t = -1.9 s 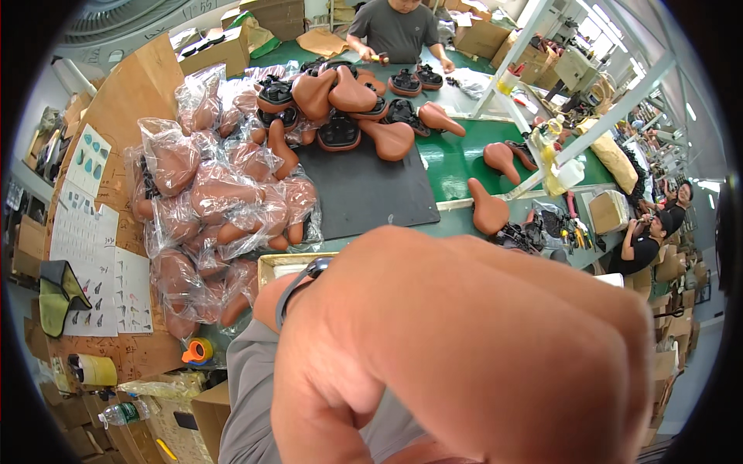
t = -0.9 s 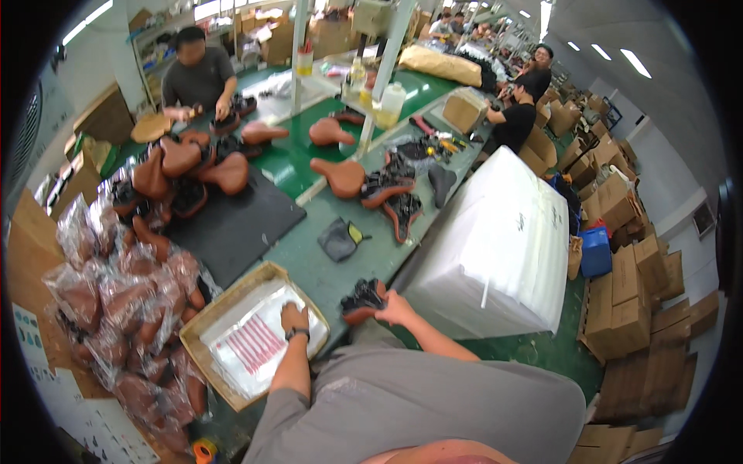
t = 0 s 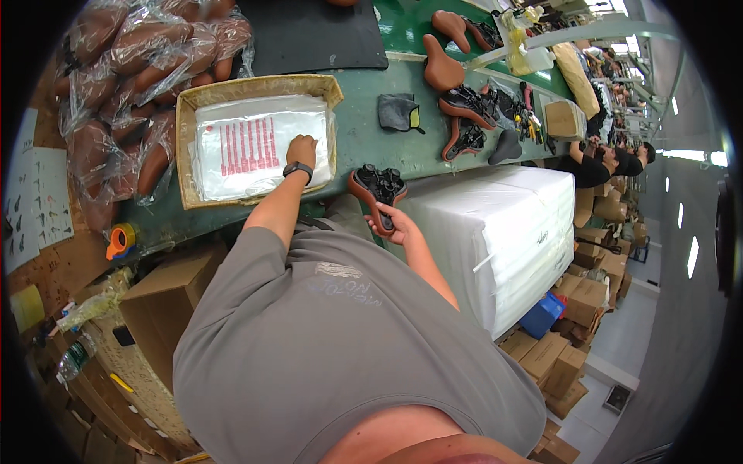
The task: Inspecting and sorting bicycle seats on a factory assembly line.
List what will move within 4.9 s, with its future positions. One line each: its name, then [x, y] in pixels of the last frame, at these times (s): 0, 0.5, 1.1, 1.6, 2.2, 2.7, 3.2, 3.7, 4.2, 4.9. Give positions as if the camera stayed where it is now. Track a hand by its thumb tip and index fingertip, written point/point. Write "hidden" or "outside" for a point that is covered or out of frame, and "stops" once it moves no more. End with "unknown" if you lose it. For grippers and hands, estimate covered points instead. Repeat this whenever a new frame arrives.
brown bicycle saddle: [377, 195] [361, 146] [273, 123] [342, 88] [326, 98] [252, 24] hidden hidden hidden hidden
brown bicycle saddle: outside outside outside outside outside outside outside [281, 25] [366, 114] [369, 175]
clear plastic bag: [261, 145] [273, 140] [229, 157] [253, 129] [340, 80] [247, 22] hidden hidden hidden hidden
left hand: [315, 142]/[310, 143] [290, 145]/[286, 145] [275, 163]/[281, 164] [192, 151]/[198, 149] [305, 133]/[296, 136] [263, 61]/[255, 41] unknown
right hand: [379, 202]/[371, 207] [359, 184]/[353, 169] [293, 154]/[286, 144] [338, 146]/[327, 141] [328, 143]/[343, 114] [285, 139]/[296, 102] [284, 119]/[277, 97] [248, 26]/[247, 25] [371, 124]/[387, 112] [370, 187]/[373, 192]

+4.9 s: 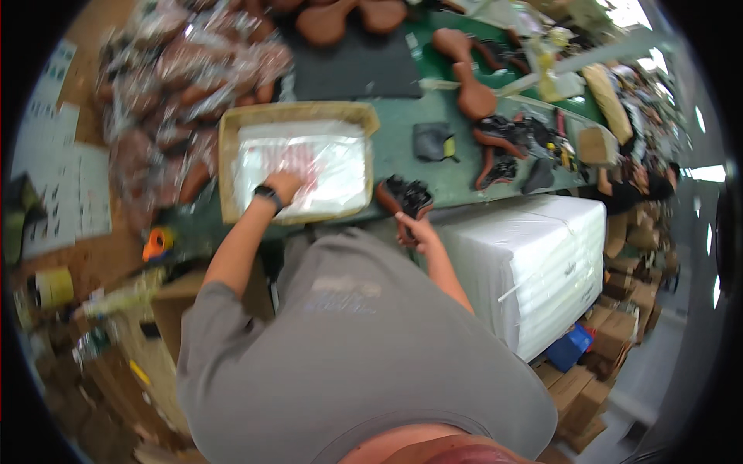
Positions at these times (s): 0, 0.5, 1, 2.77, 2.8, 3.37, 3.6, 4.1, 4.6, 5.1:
brown bicycle saddle: [404, 202] [507, 221] [477, 218] [381, 162] [388, 156] [364, 127] [378, 78] [109, 67] [106, 80] [106, 80]
brown bicycle saddle: [323, 23] [323, 23] [323, 23] [323, 23] [323, 23] [323, 23] [323, 23] [323, 23] [358, 69] [399, 171]
clear plastic bag: [302, 165] [302, 161] [293, 173] [342, 199] [345, 194] [372, 100] [376, 73] [107, 66] [106, 80] [106, 80]
left hand: [293, 190]/[302, 184] [281, 174]/[277, 174] [296, 205]/[294, 198] [344, 190]/[352, 194] [329, 179]/[337, 182] [370, 135]/[363, 138] [351, 96]/[347, 87] [152, 17]/[152, 14] [340, 146]/[340, 146] [348, 169]/[341, 168]
right hand: [404, 215]/[407, 220] [461, 252]/[466, 230] [447, 284]/[450, 258] [382, 202]/[380, 191] [386, 196]/[386, 185] [367, 159]/[388, 131] [354, 109]/[365, 90] [342, 6]/[366, 7] [370, 77]/[376, 79] [392, 209]/[412, 201]

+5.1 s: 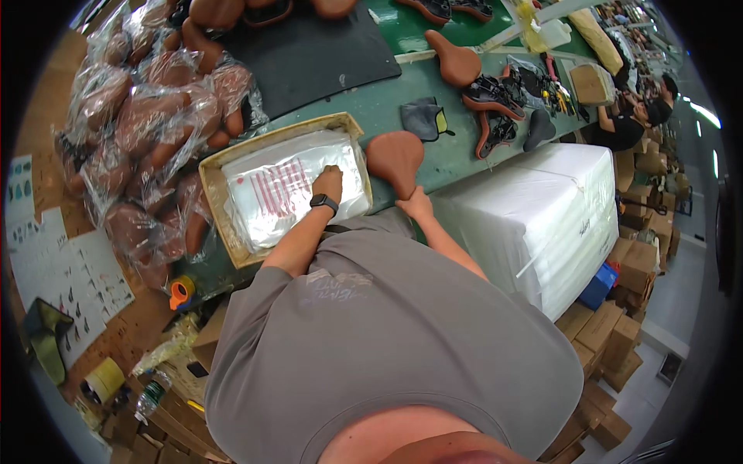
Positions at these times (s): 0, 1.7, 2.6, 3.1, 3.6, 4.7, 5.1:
brown bicycle saddle: [396, 159] [344, 146] [119, 91] [72, 159] [72, 159] hidden hidden
brown bicycle saddle: [334, 6] [334, 6] [334, 6] outside [393, 135] [409, 201] [406, 203]
clear plastic bag: [290, 186] [291, 205] [124, 92] [72, 159] [72, 159] hidden hidden
left hand: [343, 173]/[336, 173] [223, 240]/[230, 238] [116, 125]/[128, 111] [167, 144]/[156, 147] [346, 172]/[334, 169] stops
right hand: [397, 202]/[414, 188] [355, 230]/[335, 207] [305, 79]/[305, 62] [344, 2]/[351, 9] [395, 144]/[414, 146] [414, 220]/[438, 206] [397, 207]/[392, 213]

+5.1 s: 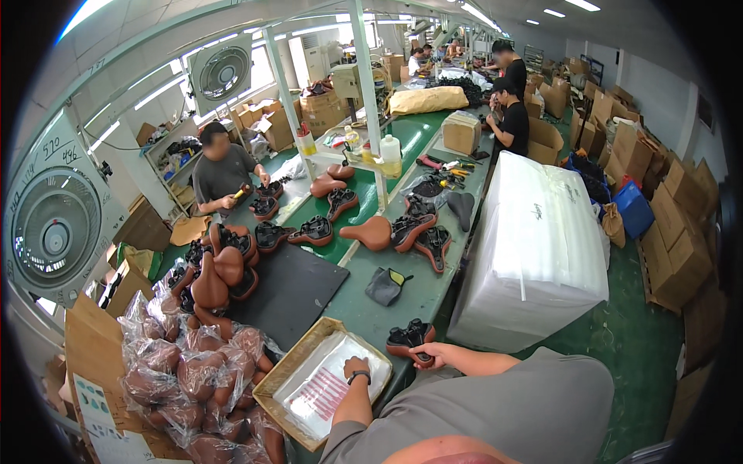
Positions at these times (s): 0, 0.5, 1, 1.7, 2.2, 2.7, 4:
brown bicycle saddle: [411, 342] [403, 336] [326, 358] [341, 373] [233, 388] [189, 432] [189, 432]
clear plastic bag: [329, 386] [327, 384] [343, 395] [319, 378] [241, 387] [189, 432] [189, 432]
left hand: [364, 357]/[356, 360] [337, 363]/[341, 371] [348, 389]/[350, 386] [332, 377]/[332, 375] [272, 396]/[267, 389] [198, 418]/[197, 412] [299, 339]/[297, 354]
right hand: [408, 350]/[412, 357] [409, 345]/[409, 353] [358, 364]/[350, 368] [379, 375]/[351, 351] [325, 387]/[303, 382] [395, 359]/[385, 348] [373, 289]/[365, 282]

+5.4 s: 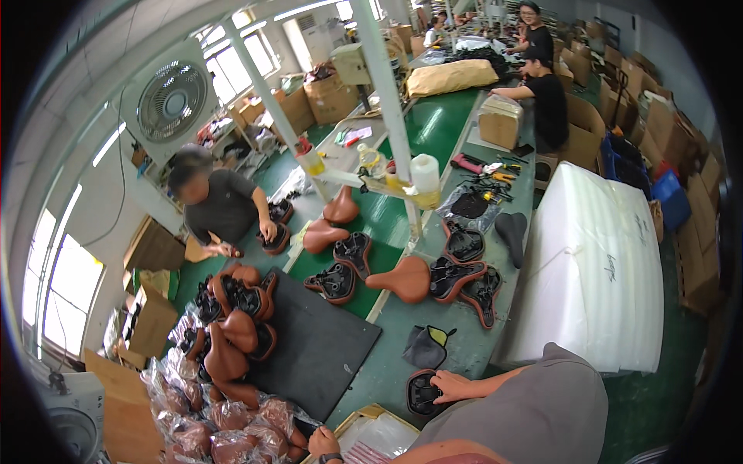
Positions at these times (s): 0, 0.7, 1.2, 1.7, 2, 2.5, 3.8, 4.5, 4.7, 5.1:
brown bicycle saddle: [425, 392] [431, 399] [436, 400] [437, 397] [437, 402] [379, 441] [378, 456] outside outside outside
clear plastic bag: [377, 443] [377, 443] [377, 443] [367, 452] [367, 457] outside outside outside outside outside
left hand: [327, 425]/[325, 430] [393, 422]/[388, 427] [399, 425]/[393, 427] [371, 438]/[372, 436] [365, 448]/[370, 449] outside/[395, 463] outside outside outside outside
right hand: [437, 403]/[435, 384] [447, 409]/[446, 393] [453, 412]/[455, 395] [447, 409]/[451, 394] [436, 414]/[443, 416] [413, 452]/[403, 452] [407, 461]/[401, 453] [378, 446]/[372, 437] [386, 418]/[381, 408] [307, 336]/[313, 326]

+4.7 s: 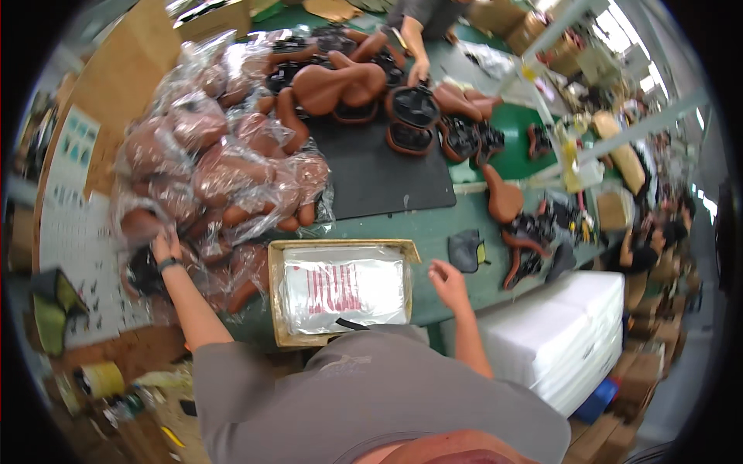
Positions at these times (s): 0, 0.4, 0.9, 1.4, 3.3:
brown bicycle saddle: hidden [417, 131] [428, 145] [456, 300] [371, 290]
clear plastic bag: [342, 288] [342, 288] [342, 288] [342, 288] [333, 300]
left hand: [172, 228]/[169, 227] [313, 256]/[304, 243] [396, 297]/[387, 297] [401, 292]/[393, 289] [347, 320]/[352, 321]
right hand: [432, 272]/[434, 261] [431, 150]/[435, 148] [451, 153]/[431, 152] [425, 316]/[447, 316] [373, 324]/[366, 314]

